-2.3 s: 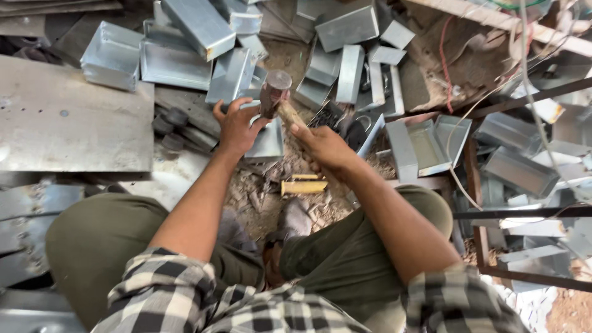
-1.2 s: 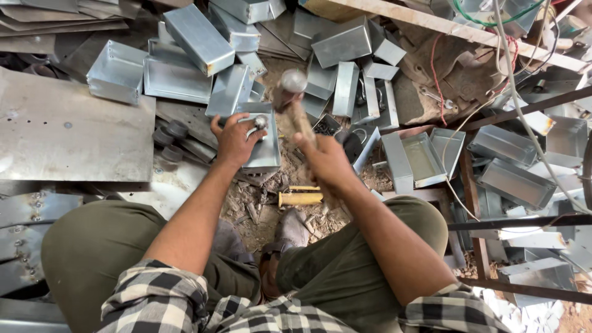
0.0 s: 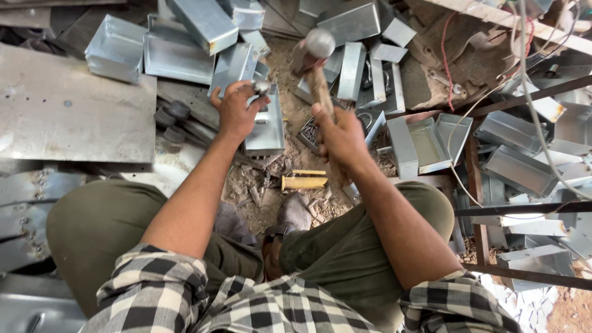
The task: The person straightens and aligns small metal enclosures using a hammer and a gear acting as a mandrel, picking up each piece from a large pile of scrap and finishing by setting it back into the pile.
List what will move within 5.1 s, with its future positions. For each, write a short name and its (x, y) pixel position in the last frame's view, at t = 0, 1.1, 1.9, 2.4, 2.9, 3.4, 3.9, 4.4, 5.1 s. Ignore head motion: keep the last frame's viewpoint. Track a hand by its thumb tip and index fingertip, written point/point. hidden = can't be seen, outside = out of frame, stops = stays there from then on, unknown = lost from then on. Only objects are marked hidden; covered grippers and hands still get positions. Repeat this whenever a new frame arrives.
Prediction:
wooden-handled hammer: (318, 85) (318, 125) (318, 151) (317, 166) stops
galvanized metal box with embossed slot: (265, 120) (263, 117) (302, 84) (240, 82) outside outside (50, 224) (186, 149) (74, 175)
steel punch chisel: (261, 91) hidden hidden hidden hidden outside outside (132, 209) (181, 268)
left hand: (270, 105)/(263, 102) (248, 108)/(240, 117) (287, 105)/(292, 109) (215, 107)/(227, 105) outside outside outside (143, 198)/(116, 189) (130, 224)/(170, 199)
right hand: (316, 109)/(318, 128) (314, 131)/(315, 148) (308, 164)/(321, 156) (316, 174)/(315, 156) (308, 175)/(299, 151) (307, 164)/(302, 145) (310, 160)/(301, 141) (315, 164)/(307, 143) (318, 168)/(307, 146)

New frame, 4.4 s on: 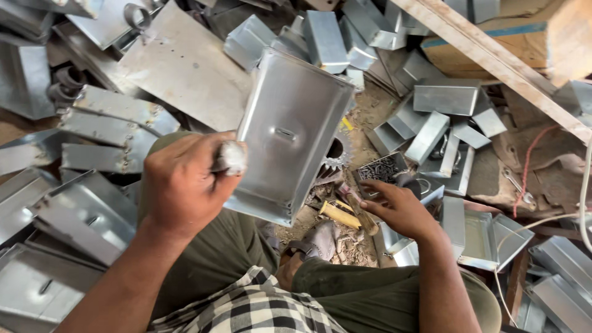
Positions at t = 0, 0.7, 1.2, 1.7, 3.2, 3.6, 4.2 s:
galvanized metal box with embossed slot: (289, 135) (205, 112) (45, 140) outside hidden hidden hidden
steel punch chisel: (229, 158) (233, 223) (10, 181) outside hidden hidden (303, 180)
left hand: (240, 154)/(229, 137) (221, 168)/(252, 166) (46, 177)/(46, 170) outside unknown
right hand: (363, 204)/(363, 182) (364, 209)/(362, 185) (365, 201)/(365, 178) (354, 193)/(355, 169) (373, 210)/(375, 185) (372, 212)/(376, 185) (375, 189)/(386, 161)

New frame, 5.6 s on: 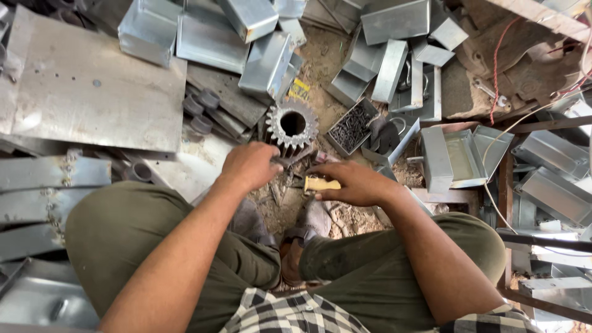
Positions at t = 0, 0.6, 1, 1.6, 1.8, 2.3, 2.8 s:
steel punch chisel: (279, 162) (230, 170) (234, 168) (257, 184) (265, 189) hidden hidden
small welded metal enclosure: (267, 66) (267, 66) (265, 68) (291, 69) (320, 102) (302, 144) (316, 128)
left hand: (279, 171)/(274, 168) (285, 189)/(278, 173) (283, 192)/(279, 177) (284, 181)/(280, 163) (270, 161)/(268, 141) (290, 199)/(287, 136) (311, 177)/(285, 116)
right hand: (317, 197)/(308, 170) (273, 65)/(288, 61) (265, 77)/(287, 78) (302, 54)/(303, 59) (327, 83)/(322, 83) (326, 117)/(316, 115) (338, 117)/(329, 113)

